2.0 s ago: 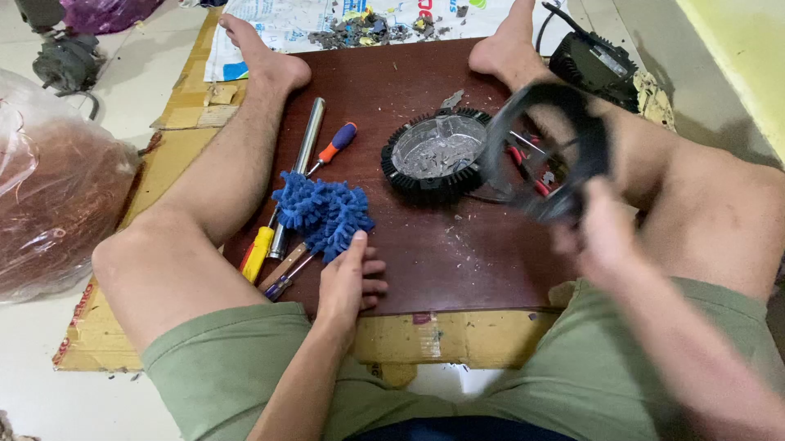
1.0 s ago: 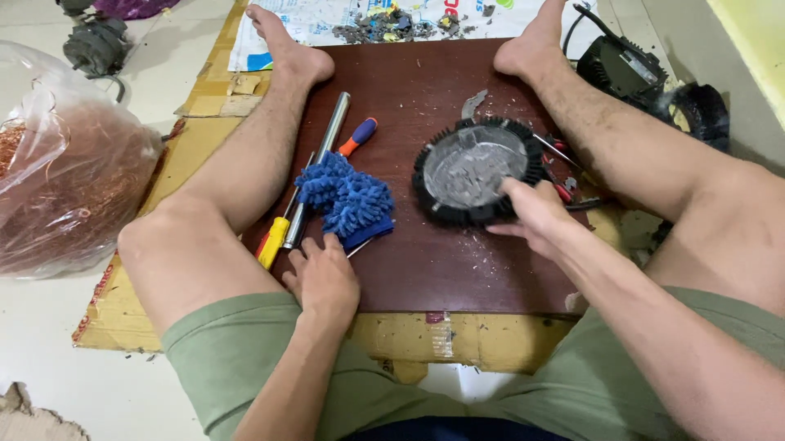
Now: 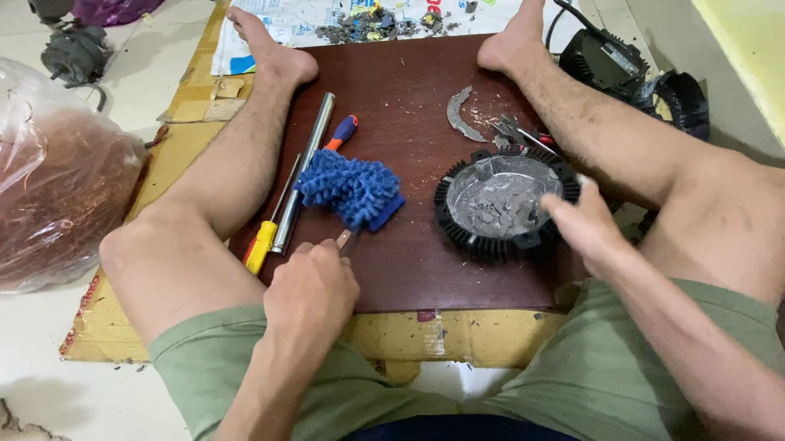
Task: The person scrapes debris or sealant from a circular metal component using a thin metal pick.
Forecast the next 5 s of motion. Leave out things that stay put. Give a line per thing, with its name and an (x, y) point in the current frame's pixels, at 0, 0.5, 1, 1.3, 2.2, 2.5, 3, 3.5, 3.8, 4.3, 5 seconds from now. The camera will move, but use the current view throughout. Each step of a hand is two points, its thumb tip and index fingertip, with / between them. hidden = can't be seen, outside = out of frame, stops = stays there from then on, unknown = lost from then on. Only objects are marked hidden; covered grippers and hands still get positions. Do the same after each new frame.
round black finned metal housing: (505, 202) (499, 214) (498, 229) (498, 226) (487, 239) stops
thin metal pick screwdriver: (347, 238) (433, 233) (435, 233) (436, 233) (412, 255) (417, 247) (412, 255) (412, 255) (417, 251) (418, 244) (412, 253)
left hand: (342, 264)/(332, 265) (419, 250)/(422, 245) (421, 221)/(422, 224) (423, 242)/(431, 244) (398, 269)/(404, 266) (405, 259)/(410, 256) (398, 262)/(406, 262) (400, 268)/(409, 264) (403, 270)/(415, 264) (401, 253)/(407, 252) (402, 261)/(409, 260)
right hand: (544, 197)/(579, 178) (541, 177)/(550, 166) (524, 193)/(530, 185) (524, 189)/(526, 182) (520, 199)/(524, 187) (520, 199)/(524, 185) (521, 200)/(523, 189) (520, 199)/(523, 185) (520, 194)/(523, 181) (515, 196)/(516, 187) (512, 198)/(513, 188)

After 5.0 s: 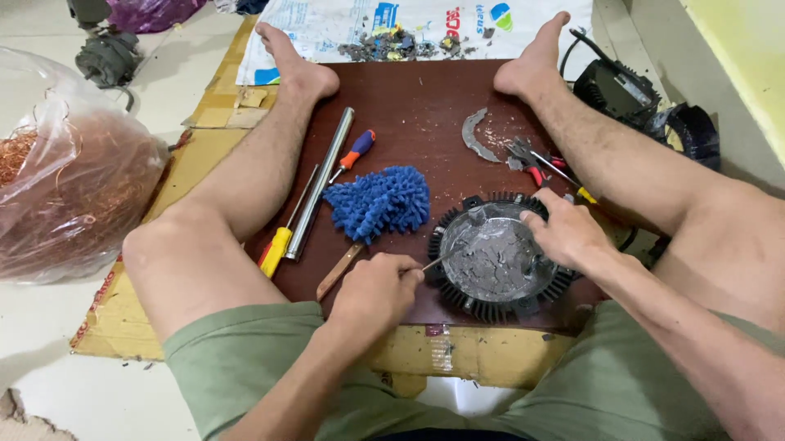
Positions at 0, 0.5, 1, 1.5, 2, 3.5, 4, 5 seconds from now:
round black finned metal housing: (500, 256) (503, 253) (504, 251) (501, 255) (504, 258) (504, 272) (504, 273) (510, 255)
thin metal pick screwdriver: (429, 266) (439, 260) (440, 246) (441, 259) (434, 259) (442, 261) (439, 279) (445, 253)
left hand: (417, 273)/(423, 272) (425, 273)/(431, 272) (425, 259)/(432, 255) (422, 278)/(434, 280) (416, 270)/(423, 265) (420, 282)/(431, 272) (422, 294)/(431, 294) (428, 268)/(438, 261)

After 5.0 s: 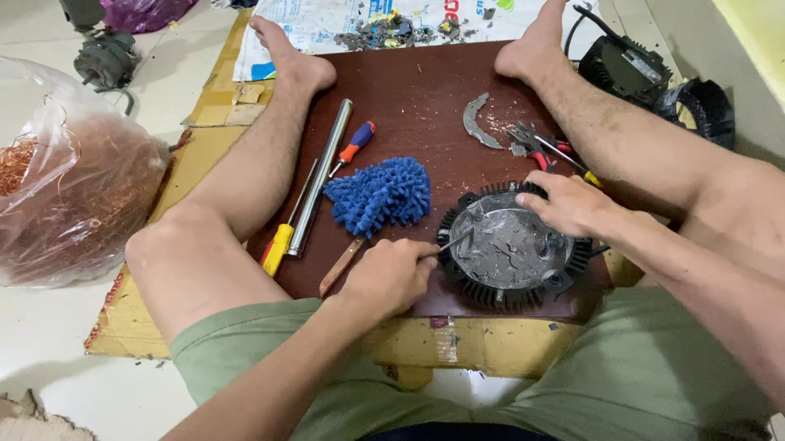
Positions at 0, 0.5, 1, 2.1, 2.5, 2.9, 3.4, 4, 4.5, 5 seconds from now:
round black finned metal housing: (514, 245) (516, 250) (518, 261) (523, 270) (527, 255) (528, 254) (529, 255) (527, 252) (529, 245) (536, 242)
thin metal pick screwdriver: (446, 246) (445, 241) (446, 241) (459, 254) (461, 243) (459, 245) (464, 229) (472, 275) (479, 278) hidden
left hand: (430, 262)/(440, 254) (422, 257)/(433, 252) (423, 257)/(431, 251) (441, 261)/(447, 264) (427, 262)/(439, 257) (440, 254)/(449, 254) (445, 234)/(454, 236) (452, 292)/(449, 298) (451, 319)/(458, 313) (450, 325)/(461, 310)
right hand: (521, 195)/(522, 193) (518, 199)/(516, 193) (512, 204)/(512, 200) (557, 252)/(584, 231) (565, 219)/(564, 195) (563, 217)/(559, 190) (554, 212)/(550, 191) (564, 215)/(563, 192) (576, 216)/(581, 199) (477, 237)/(505, 238)

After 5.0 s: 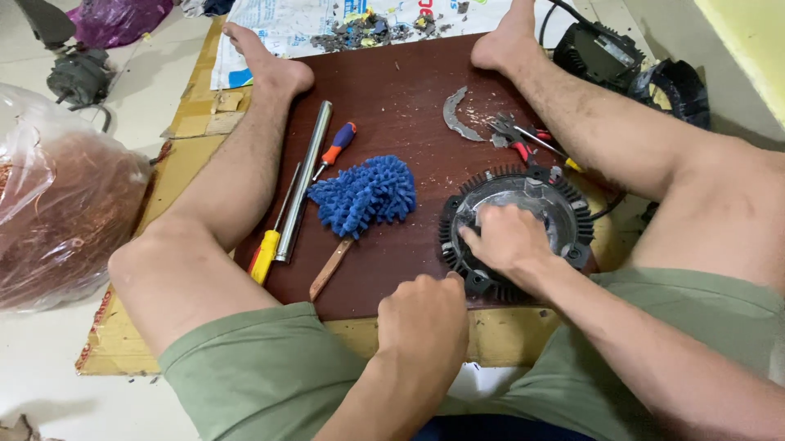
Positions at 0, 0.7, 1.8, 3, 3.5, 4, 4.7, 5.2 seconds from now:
round black finned metal housing: (516, 232) (515, 237) (515, 237) (510, 255) (510, 251) (511, 247) (510, 236) (503, 258)
thin metal pick screwdriver: hidden hidden hidden (449, 278) (463, 275) (463, 266) (472, 253) (448, 265)
left hand: (437, 320)/(448, 304) (454, 283)/(463, 288) (441, 309)/(434, 294) (436, 297)/(450, 287) (451, 298)/(465, 295) (453, 283)/(462, 276) (477, 280)/(482, 272) (435, 280)/(444, 279)
right hand: (461, 230)/(489, 229) (477, 237)/(479, 214) (480, 211)/(488, 213) (498, 183)/(506, 190) (512, 183)/(527, 182) (508, 177)/(518, 183) (523, 172)/(531, 177) (508, 192)/(519, 214)

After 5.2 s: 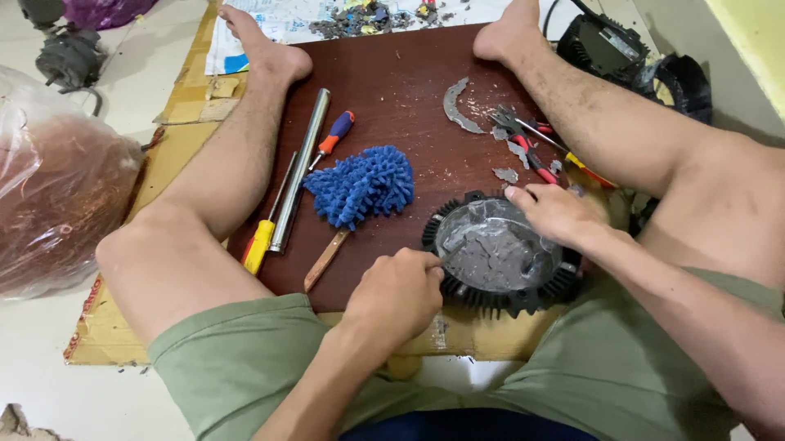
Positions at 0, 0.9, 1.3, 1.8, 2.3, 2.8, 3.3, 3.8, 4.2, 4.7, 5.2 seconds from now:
round black finned metal housing: (502, 252) (486, 257) (493, 246) (495, 238) (497, 240) (502, 244) (502, 244) (508, 250) (509, 253) (513, 246) (528, 241)
thin metal pick screwdriver: (446, 258) (456, 265) (466, 267) (474, 245) (468, 246) (459, 257) (472, 261) (468, 262) (478, 261) (488, 263) (513, 245)
left hand: (433, 273)/(442, 273) (436, 295)/(451, 299) (454, 280)/(476, 289) (454, 293)/(464, 275) (456, 273)/(464, 271) (446, 283)/(458, 274) (460, 291)/(469, 289) (455, 288)/(465, 271) (460, 274)/(474, 281) (477, 285)/(489, 289) (496, 279)/(500, 273)
right hand: (509, 185)/(519, 209) (507, 189)/(524, 209) (519, 183)/(533, 203) (526, 181)/(541, 184) (514, 186)/(523, 178) (474, 211)/(495, 212) (487, 221)/(509, 211) (516, 172)/(528, 178) (521, 180)/(519, 191) (532, 180)/(532, 186) (543, 174)/(540, 184)

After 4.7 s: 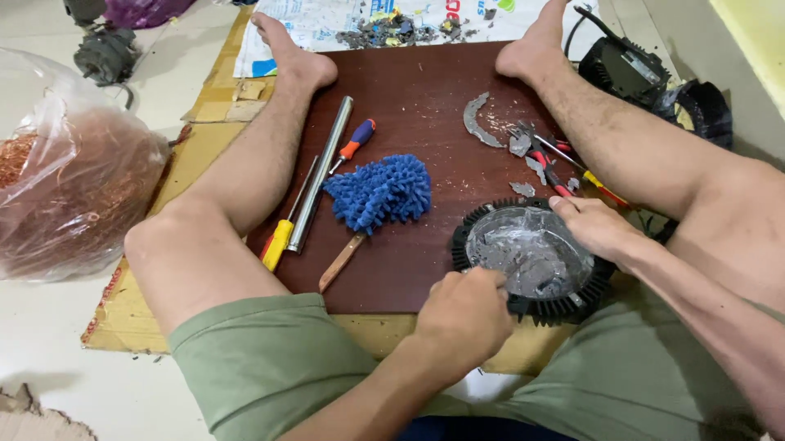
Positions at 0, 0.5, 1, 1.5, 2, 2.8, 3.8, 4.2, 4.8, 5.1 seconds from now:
round black finned metal housing: (531, 260) (547, 256) (542, 263) (548, 269) stops
thin metal pick screwdriver: (509, 273) (535, 258) (512, 259) (511, 265) (505, 265) (506, 265) (492, 259) stops
gray sealant chunk: hidden hidden hidden hidden hidden hidden (546, 257) (541, 255) (540, 253) (546, 161)
left hand: (498, 295)/(509, 299) (517, 290)/(520, 285) (495, 264)/(504, 268) (494, 275)/(505, 279) (484, 274)/(497, 276) (484, 276)/(502, 269) (474, 258)/(480, 264) (467, 271)/(481, 272) (467, 276)/(479, 273) (466, 278)/(478, 277)
right hand: (554, 195)/(553, 202) (565, 190)/(562, 200) (563, 204)/(554, 201) (562, 270)/(551, 258) (563, 270)/(559, 260) (556, 275)/(562, 255) (520, 267)/(560, 262) (519, 274)/(555, 260) (533, 253)/(552, 258) (516, 143)/(532, 151)

